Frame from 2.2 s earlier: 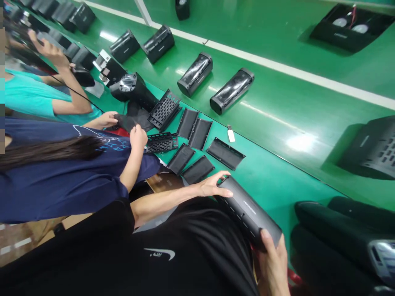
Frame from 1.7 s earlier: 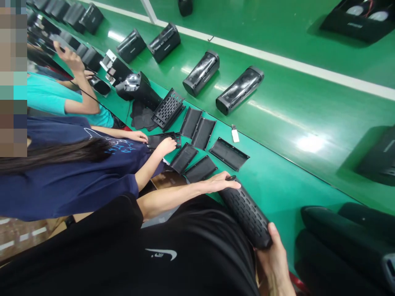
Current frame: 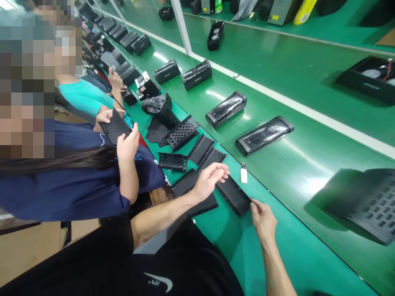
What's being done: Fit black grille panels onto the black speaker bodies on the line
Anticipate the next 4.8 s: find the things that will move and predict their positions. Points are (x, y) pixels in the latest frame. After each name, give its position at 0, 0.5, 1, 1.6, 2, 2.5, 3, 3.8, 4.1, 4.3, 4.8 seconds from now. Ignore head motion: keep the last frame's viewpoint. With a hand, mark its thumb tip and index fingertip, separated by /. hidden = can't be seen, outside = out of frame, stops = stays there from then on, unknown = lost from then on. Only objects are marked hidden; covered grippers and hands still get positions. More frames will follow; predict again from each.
black curved grille panel: (234, 196) (246, 246) (248, 260) (251, 258) (253, 258) (254, 257) (253, 256) (259, 260) (257, 256) stops
left hand: (228, 172)/(230, 171) (235, 207)/(236, 214) (233, 215)/(233, 219) (235, 222)/(233, 220) (234, 220)/(233, 219) (235, 221)/(234, 220) (235, 220)/(233, 219) (233, 219)/(239, 217) (231, 217)/(239, 215) (231, 218)/(239, 213) (232, 221)/(237, 218)
right hand: (249, 202)/(249, 201) (276, 260)/(276, 252) (268, 273)/(271, 278) (268, 269)/(271, 275) (268, 270)/(271, 278) (269, 271)/(272, 279) (269, 269)/(271, 275) unknown

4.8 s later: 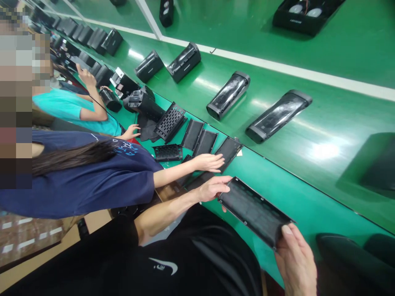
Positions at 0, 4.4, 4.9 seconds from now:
black curved grille panel: (255, 212) hidden (234, 195)

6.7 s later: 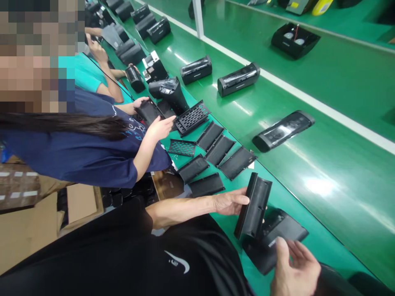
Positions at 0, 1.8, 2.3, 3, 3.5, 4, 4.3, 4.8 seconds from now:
black curved grille panel: (254, 207) (252, 212) (244, 228) (248, 231) (249, 232) (251, 232) (251, 232) (254, 225)
left hand: (247, 201)/(259, 199) (243, 207)/(255, 207) (229, 205)/(233, 205) (236, 206)/(234, 204) (240, 206)/(237, 204) (239, 214)/(245, 206) (238, 215)/(246, 205) (241, 221)/(236, 182)
right hand: (272, 232)/(291, 238) (258, 237)/(261, 236) (261, 238)/(259, 237) (264, 242)/(263, 241) (266, 245)/(268, 246) (271, 246)/(270, 241) (272, 247)/(271, 242) (269, 241)/(270, 236)

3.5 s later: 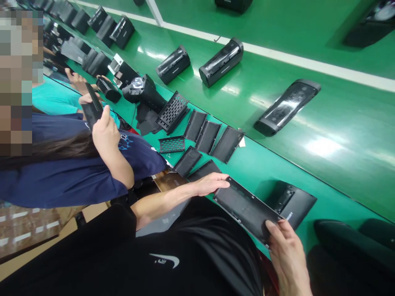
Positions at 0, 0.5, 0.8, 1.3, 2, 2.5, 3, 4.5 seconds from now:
black curved grille panel: (248, 210) (250, 210) (250, 210) (253, 203) (252, 202) (249, 203) (249, 205) (250, 198)
left hand: (234, 188)/(232, 187) (233, 196)/(240, 186) (232, 198)/(240, 186) (239, 202)/(230, 165) (237, 204)/(233, 164) (231, 182)/(233, 175) (230, 184)/(233, 180) (231, 170)/(231, 170)
right hand: (267, 219)/(271, 220) (272, 219)/(273, 215) (273, 220)/(274, 215) (269, 215)/(271, 210) (268, 213)/(270, 209) (264, 213)/(274, 221) (265, 212)/(272, 219) (276, 213)/(278, 219)

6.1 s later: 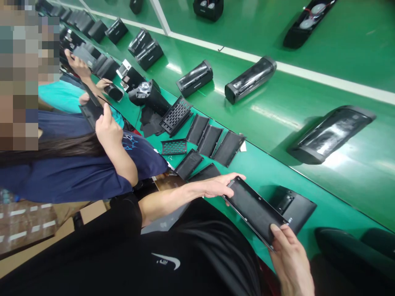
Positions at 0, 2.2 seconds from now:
left hand: (233, 198)/(247, 181) (239, 187)/(245, 180)

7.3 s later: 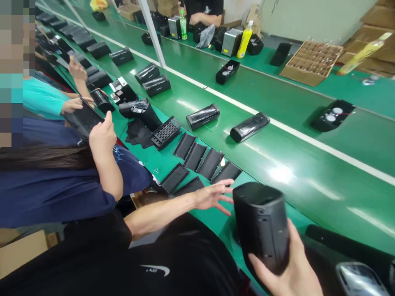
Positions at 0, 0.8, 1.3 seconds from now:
black speaker body with glossy face: (262, 228) (237, 240) (236, 239)
left hand: (232, 200)/(243, 190) (214, 215)/(219, 196) unknown
right hand: (247, 241)/(281, 214) (247, 268)/(262, 250) (259, 247)/(258, 239)

